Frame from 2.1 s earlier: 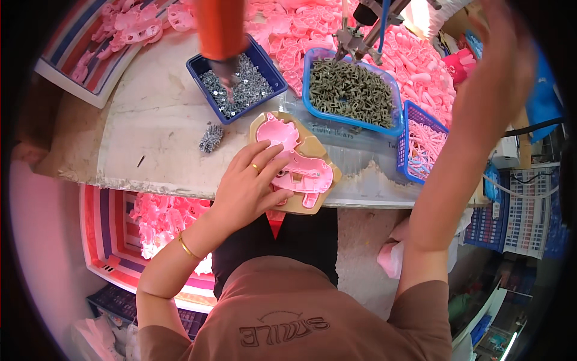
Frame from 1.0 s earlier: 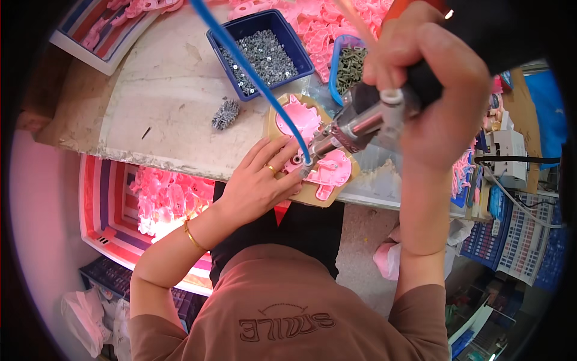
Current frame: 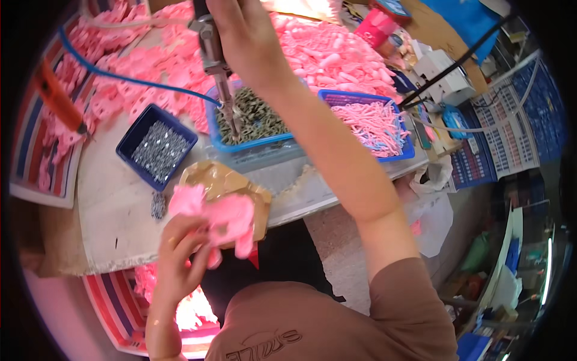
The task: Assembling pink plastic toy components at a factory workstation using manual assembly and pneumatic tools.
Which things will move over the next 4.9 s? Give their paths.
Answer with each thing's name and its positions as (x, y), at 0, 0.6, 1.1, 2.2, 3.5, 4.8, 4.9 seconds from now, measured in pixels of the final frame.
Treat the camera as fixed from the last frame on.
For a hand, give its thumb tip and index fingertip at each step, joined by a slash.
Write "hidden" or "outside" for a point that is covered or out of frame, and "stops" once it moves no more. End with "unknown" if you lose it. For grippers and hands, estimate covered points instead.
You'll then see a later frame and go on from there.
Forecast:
black pneumatic tool with metal nozzle: (207, 27) (201, 74) stops
pink animal-shaped toy shell: hidden hidden hidden hidden (115, 195) (219, 201) (222, 201)
small pink toy leg: hidden hidden (267, 149) (249, 225) (223, 234) stops
small pink toy leg: hidden hidden hidden (236, 200) (249, 228) stops
left hand: (207, 252)/(203, 241) (175, 287)/(166, 258) (269, 193)/(286, 168) (250, 253)/(253, 238) (127, 227)/(127, 209) (231, 230)/(215, 191) (233, 228)/(218, 189)
right hand: outside (350, 88)/(356, 86) (270, 131)/(271, 138) (236, 206)/(227, 187) (232, 214)/(225, 210) (254, 221)/(243, 195) (255, 221)/(244, 196)

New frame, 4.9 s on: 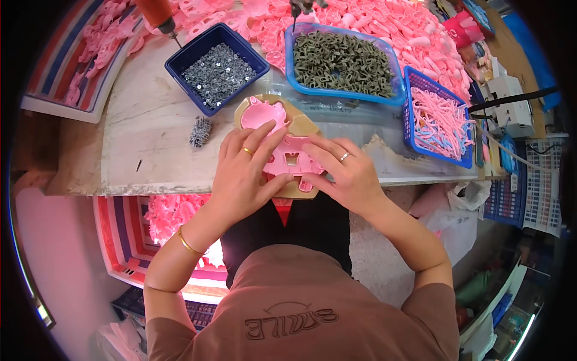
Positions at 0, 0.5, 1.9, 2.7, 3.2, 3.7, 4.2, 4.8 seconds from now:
small olive-gray plastic clip: hidden hidden (316, 152) (311, 145) (299, 146) (299, 155) (276, 152) hidden
thin pink lever with ring end: hidden hidden hidden (389, 101) (322, 139) (318, 154) (291, 159) (290, 156)
left hand: (284, 177)/(283, 130) (283, 176)/(284, 136) (309, 153)/(309, 148) (302, 133)/(303, 137) (295, 129)/(299, 136) (295, 137)/(299, 142) (250, 131)/(254, 126) (270, 185)/(272, 162)
right hand: (310, 177)/(309, 146) (350, 87)/(352, 75) (423, 109)/(423, 102) (400, 107)/(406, 104) (338, 140)/(353, 132) (328, 161)/(323, 144) (289, 164)/(288, 152) (284, 160)/(284, 152)

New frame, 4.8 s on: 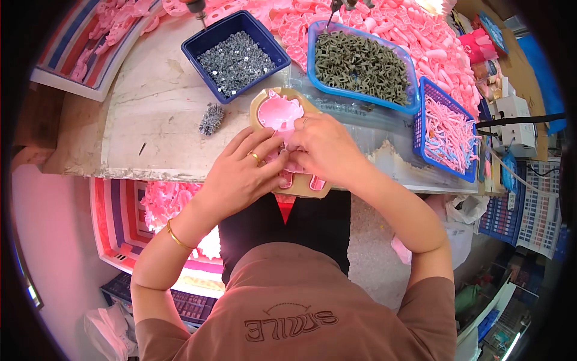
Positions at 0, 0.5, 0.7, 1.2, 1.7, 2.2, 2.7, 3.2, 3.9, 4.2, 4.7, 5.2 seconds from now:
orange electric screwdriver: (196, 5) (196, 5) (196, 5) outside outside outside (350, 18) (391, 72) (384, 85) (372, 63) (163, 13) (163, 13)
black pneumatic tool with metal nozzle: (347, 5) (347, 5) (347, 5) (347, 5) (347, 5) (347, 5) (347, 5) (347, 5) (347, 5) (347, 5) (347, 5) (372, 42)
left hand: (279, 180)/(284, 157) (283, 183)/(286, 156) (282, 183)/(287, 155) (260, 135)/(257, 122) (250, 81)/(246, 74) (251, 81)/(248, 75) (300, 139)/(292, 129) (310, 173)/(311, 151) (308, 170)/(308, 157) (309, 171)/(311, 153) (293, 180)/(303, 155) (291, 179)/(297, 153)
right hand: (296, 156)/(296, 148) (318, 158)/(322, 152) (321, 157)/(324, 152) (158, 2)/outside outside outside (277, 29)/(279, 39) (327, 91)/(330, 76) (326, 102)/(337, 99) (310, 91)/(325, 73) unknown

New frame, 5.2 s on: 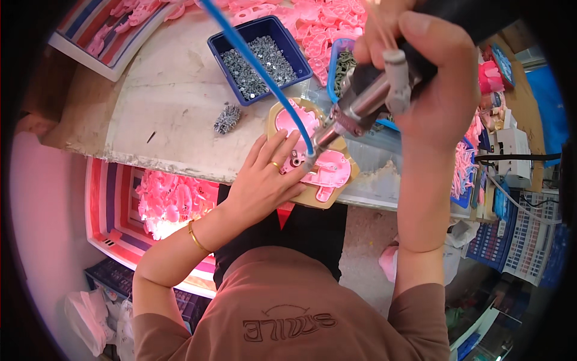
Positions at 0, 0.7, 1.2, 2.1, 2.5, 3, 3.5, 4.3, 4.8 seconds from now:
black pneumatic tool with metal nozzle: (397, 72) (438, 76) outside stops
pink animal-shaped toy shell: (309, 153) (309, 153) (201, 202) hidden hidden hidden hidden hidden hidden
small pink toy leg: hidden hidden hidden (369, 167) (336, 174) (315, 189) (324, 187) (297, 179) (297, 179)
small pink toy leg: hidden hidden hidden hidden hidden hidden (337, 158) (327, 193) (326, 191)
left hand: (297, 188)/(306, 164) (297, 187)/(304, 167) (180, 236)/(172, 228) (354, 193)/(367, 170) (327, 202)/(332, 189) (305, 216)/(311, 206) (313, 210)/(322, 200) (211, 20)/(211, 4) (185, 49)/(184, 44)
right hand: outside (420, 34)/(426, 9) (441, 66)/(438, 54) (385, 170)/(378, 160) (393, 91)/(386, 93) (410, 52)/(409, 55) (332, 142)/(336, 140) (308, 168)/(309, 158) (306, 166)/(307, 159)

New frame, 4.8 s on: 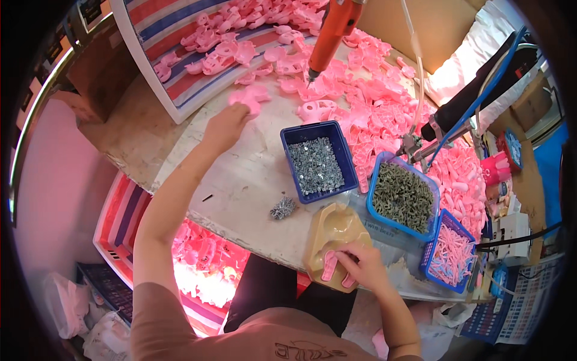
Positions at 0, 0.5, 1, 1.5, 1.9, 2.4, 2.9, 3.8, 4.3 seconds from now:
pink animal-shaped toy shell: (250, 99) (314, 233) (343, 240) stops
small olive-gray plastic clip: hidden hidden hidden hidden hidden hidden (389, 230) (368, 266) (343, 263)
thin pink lever with ring end: hidden hidden hidden hidden hidden hidden hidden (459, 237) (354, 261)
left hand: (250, 122)/(250, 116) (312, 291)/(327, 280) (327, 275)/(341, 244) (337, 272)/(354, 242) (337, 270)/(352, 241) (336, 272)/(349, 243) (354, 261)/(364, 232) (366, 271)/(370, 261) (351, 254)/(352, 253)
right hand: (337, 257)/(338, 251) (329, 261)/(335, 247) (362, 248)/(366, 234) (355, 279)/(366, 251) (354, 277)/(367, 252) (400, 210)/(405, 208) (401, 223)/(397, 224) (465, 236)/(462, 230) (362, 271)/(362, 258)

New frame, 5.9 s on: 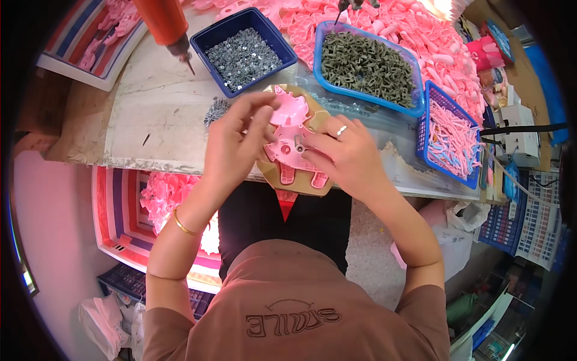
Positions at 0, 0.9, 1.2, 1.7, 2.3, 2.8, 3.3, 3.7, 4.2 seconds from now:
orange electric screwdriver: (162, 20) (162, 20) (162, 20) (162, 20) outside outside outside outside (368, 28)
small olive-gray plastic clip: (298, 142) hidden hidden hidden (287, 145) (287, 145) (287, 145) (287, 145) hidden
left hand: (275, 115)/(279, 109) (282, 171)/(285, 152) (283, 172)/(284, 153) (282, 170)/(286, 147) (240, 85)/(239, 81) (249, 80)/(248, 78) (275, 94)/(269, 90) (301, 128)/(297, 121) (309, 153)/(312, 130)
right hand: (308, 155)/(307, 143) (305, 155)/(305, 145) (322, 160)/(327, 153) (309, 145)/(315, 132) outside (245, 6)/outside (273, 8)/(272, 2) (286, 31)/(284, 17) (304, 65)/(296, 44)

